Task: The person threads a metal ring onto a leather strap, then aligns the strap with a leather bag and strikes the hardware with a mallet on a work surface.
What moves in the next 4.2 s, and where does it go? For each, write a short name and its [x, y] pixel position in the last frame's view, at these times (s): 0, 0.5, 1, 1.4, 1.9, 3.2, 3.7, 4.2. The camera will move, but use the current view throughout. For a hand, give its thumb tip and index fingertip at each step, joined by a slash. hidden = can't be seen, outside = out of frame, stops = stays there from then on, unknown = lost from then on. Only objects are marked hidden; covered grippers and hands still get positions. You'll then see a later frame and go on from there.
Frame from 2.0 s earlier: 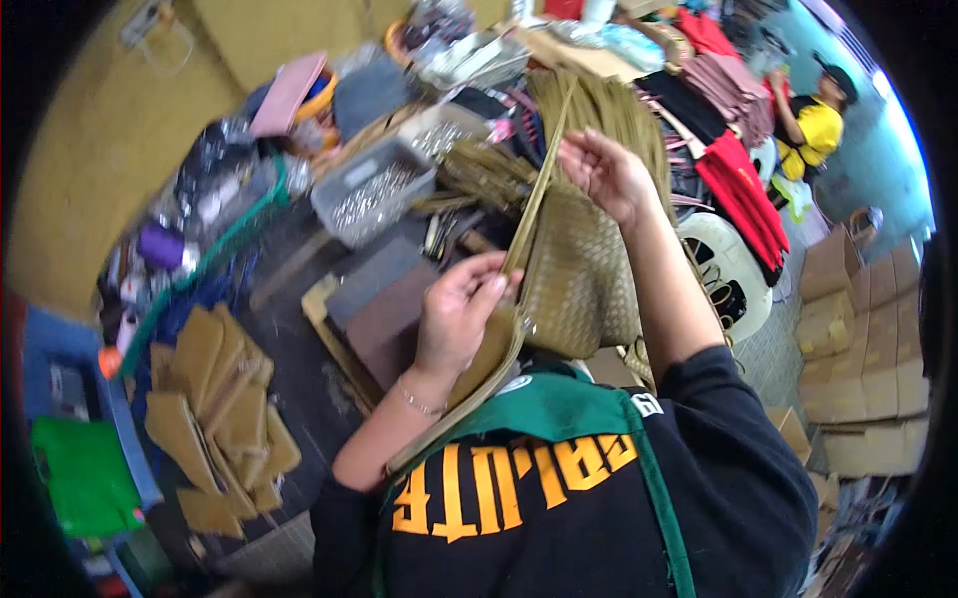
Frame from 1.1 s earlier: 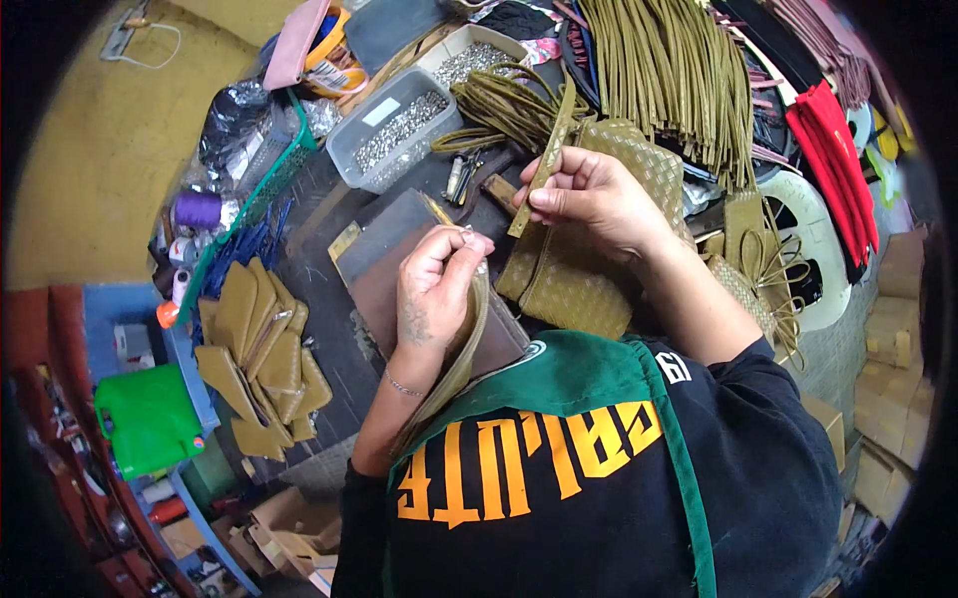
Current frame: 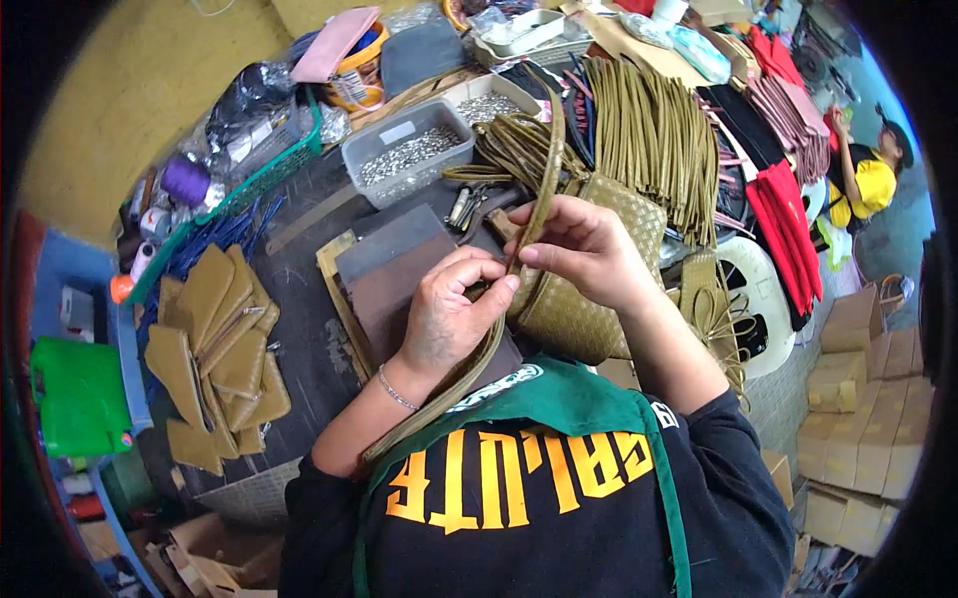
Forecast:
olive leather strap: [555, 142] [656, 243] [655, 173] [514, 162] [522, 161] [417, 187] [419, 203] [439, 212]
olive woven leather pouch: [457, 377] [444, 392] [439, 389] [433, 392] [431, 395] [391, 391] [394, 403] [404, 410]
small metal rivet post: hidden hidden hidden hidden hidden hidden [468, 165] [447, 281]
left hand: [512, 279]/[503, 279] [492, 286]/[483, 280] [492, 286]/[484, 282] [488, 291]/[479, 284] [484, 290]/[475, 284] [427, 282]/[420, 284] [421, 274]/[412, 278] [440, 293]/[433, 289]
right hand: [523, 255]/[509, 218] [537, 272]/[543, 263] [582, 232]/[569, 187] [490, 251]/[483, 223] [489, 257]/[485, 228] [499, 125]/[509, 119] [480, 158]/[470, 153] [465, 275]/[456, 267]

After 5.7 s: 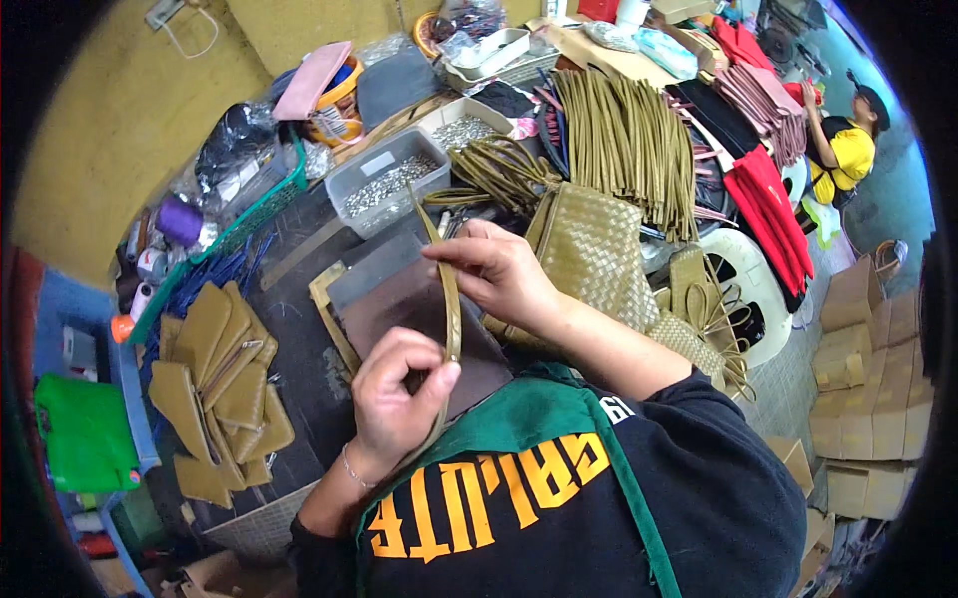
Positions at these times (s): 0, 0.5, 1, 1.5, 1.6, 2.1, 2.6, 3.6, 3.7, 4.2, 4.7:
olive leather strap: [448, 277] [606, 242] [633, 253] [647, 319] [648, 324] [655, 352] [651, 325] [648, 271] [651, 277] [560, 216] [555, 222]
olive woven leather pouch: [424, 441] [409, 471] [394, 471] hidden hidden hidden hidden hidden hidden hidden hidden
left hand: [451, 365]/[438, 371] [493, 408]/[482, 404] [453, 373]/[446, 362] [449, 380]/[444, 367] [449, 380]/[444, 367] [446, 379]/[436, 368] [448, 380]/[433, 370] [464, 376]/[444, 350] [462, 372]/[442, 352] [431, 362]/[413, 359] [435, 363]/[417, 355]
right hand: [445, 275]/[429, 253] [509, 174]/[494, 160] [498, 281]/[489, 264] [482, 349]/[482, 328] [482, 352]/[481, 330] [475, 358]/[477, 328] [473, 360]/[466, 315] [466, 360]/[469, 306] [471, 362]/[475, 309] [436, 169]/[427, 158] [431, 188]/[433, 180]

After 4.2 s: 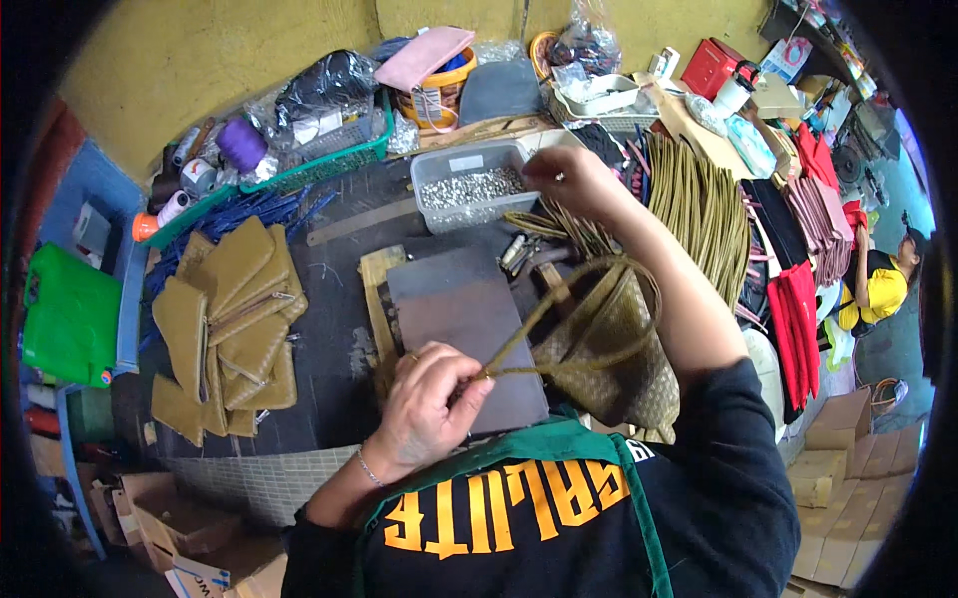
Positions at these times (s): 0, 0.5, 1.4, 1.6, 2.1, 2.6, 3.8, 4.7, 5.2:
olive leather strap: [654, 292] [646, 294] [685, 443] [688, 471] [688, 489] [691, 489] [689, 514] [708, 445] [690, 494]
olive woven leather pouch: hidden hidden hidden [462, 379] [461, 383] [460, 379] [463, 378] [441, 370] [452, 375]
small metal rivet cap: hidden hidden [518, 366] [520, 408] [517, 425] [516, 420] hidden hidden hidden
left hand: [490, 383]/[474, 375] [487, 383]/[473, 370] [482, 420]/[497, 401] [491, 434]/[509, 418] [498, 442]/[506, 426] [500, 441]/[507, 422] [503, 445]/[506, 426] [495, 421]/[504, 407] [495, 431]/[508, 418]
right hand: [537, 195]/[530, 181] [505, 203]/[509, 196] [527, 360]/[510, 345] [526, 407]/[518, 401] [527, 429]/[522, 423] [522, 425]/[517, 417] [527, 435]/[522, 423] [524, 426]/[523, 400] [533, 434]/[521, 414]

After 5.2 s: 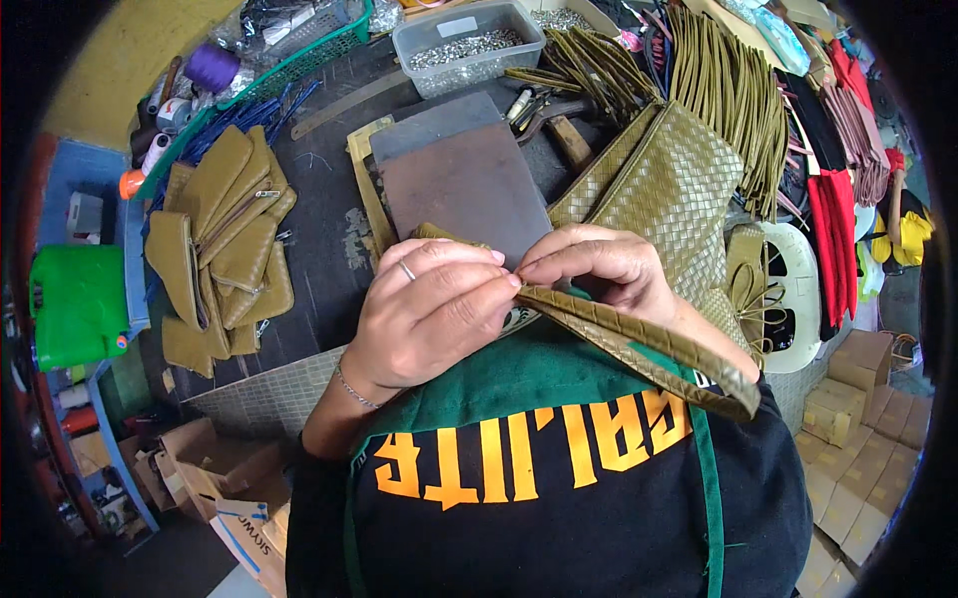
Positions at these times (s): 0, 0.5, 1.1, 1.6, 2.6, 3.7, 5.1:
olive leather strap: [748, 401] [777, 308] [722, 433] [749, 410] [747, 419] [727, 460] [651, 90]
olive woven leather pouch: [437, 235] [421, 230] [423, 235] [430, 235] [437, 239] [433, 239] [405, 274]
left hand: [500, 305]/[512, 285] [515, 305]/[516, 269] [510, 285]/[520, 272] [503, 304]/[526, 284] [505, 311]/[524, 297] [507, 312]/[518, 295] [536, 260]/[521, 199]
right hand: [547, 306]/[529, 280] [534, 296]/[534, 267] [561, 323]/[543, 281] [557, 291]/[539, 279] [547, 303]/[538, 289] [545, 304]/[534, 292] [526, 247]/[520, 233]

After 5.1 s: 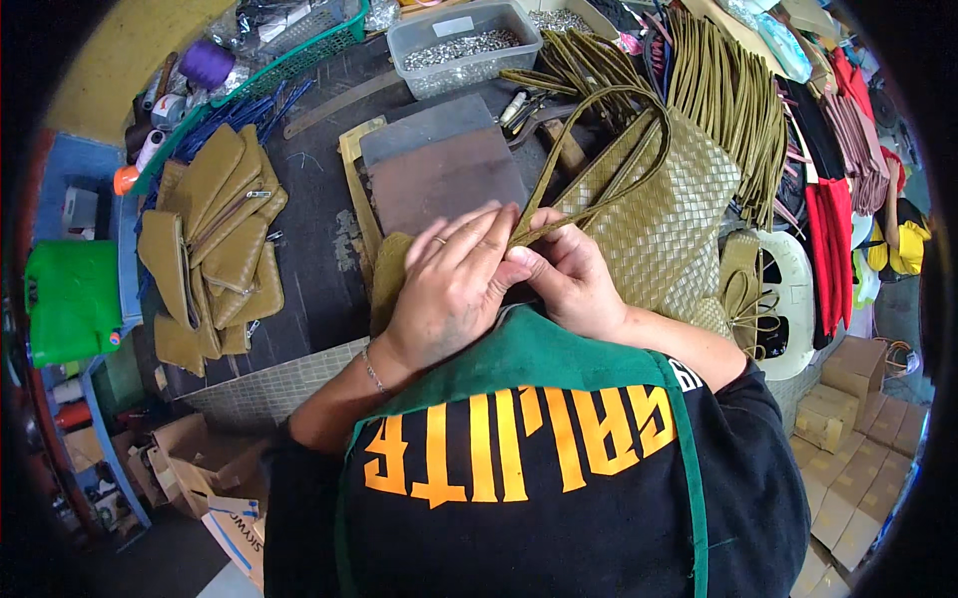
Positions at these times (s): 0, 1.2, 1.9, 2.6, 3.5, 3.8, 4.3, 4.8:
olive leather strap: [647, 96] [762, 306] [739, 329] [740, 356] [745, 365] [746, 374] [731, 152] [728, 138]
olive woven leather pouch: [391, 281] hidden [397, 245] [402, 242] [406, 245] [406, 245] [445, 275] [392, 272]
left hand: [523, 268]/[509, 206] [505, 290]/[508, 252] [504, 296]/[503, 270] [488, 320]/[508, 306] [486, 331]/[505, 320] [491, 328]/[504, 315] [513, 295]/[502, 235] [532, 273]/[517, 214]
right hand: [514, 255]/[508, 240] [510, 290]/[520, 259] [514, 303]/[522, 267] [533, 302]/[516, 293] [525, 323]/[518, 309] [528, 327]/[520, 310] [510, 287]/[514, 259] [509, 262]/[518, 246]

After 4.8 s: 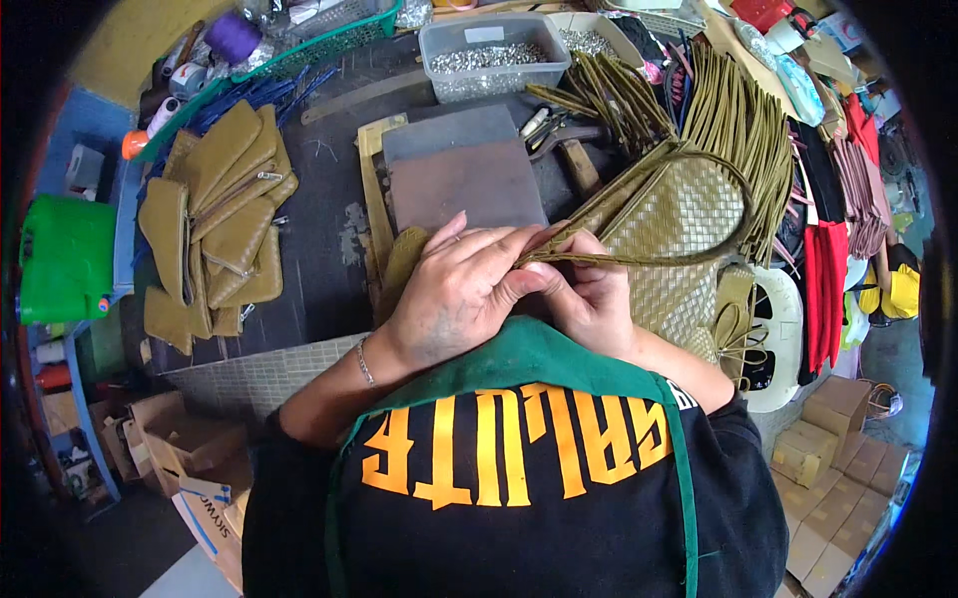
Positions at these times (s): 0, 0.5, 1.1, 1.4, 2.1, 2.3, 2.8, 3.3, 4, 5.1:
olive leather strap: [741, 179] [752, 211] [601, 64] hidden hidden hidden hidden hidden hidden [693, 121]
olive woven leather pouch: [401, 272] [405, 260] [411, 354] [564, 256] [646, 249] stops
olive woven leather pouch: [165, 232] [165, 232] [165, 232] [165, 232] [165, 232] [161, 234] [147, 138] [450, 102] [422, 338] [497, 280]
left hand: [544, 288]/[535, 230] [537, 269]/[518, 272] [504, 242]/[513, 232] outside/[746, 60] [262, 177]/[245, 169] [210, 246]/[179, 241] [171, 167]/[159, 154] [460, 69]/outside [293, 467]/[303, 380] [525, 208]/[538, 216]
right hand: [522, 274]/[531, 261] [560, 275]/[551, 218] [534, 277]/[547, 179] [646, 260]/[680, 153] [734, 206]/[764, 183] [730, 187]/[754, 159] [628, 207]/[634, 160] [456, 82]/[459, 88] [489, 203]/[501, 207] [740, 187]/[748, 197]

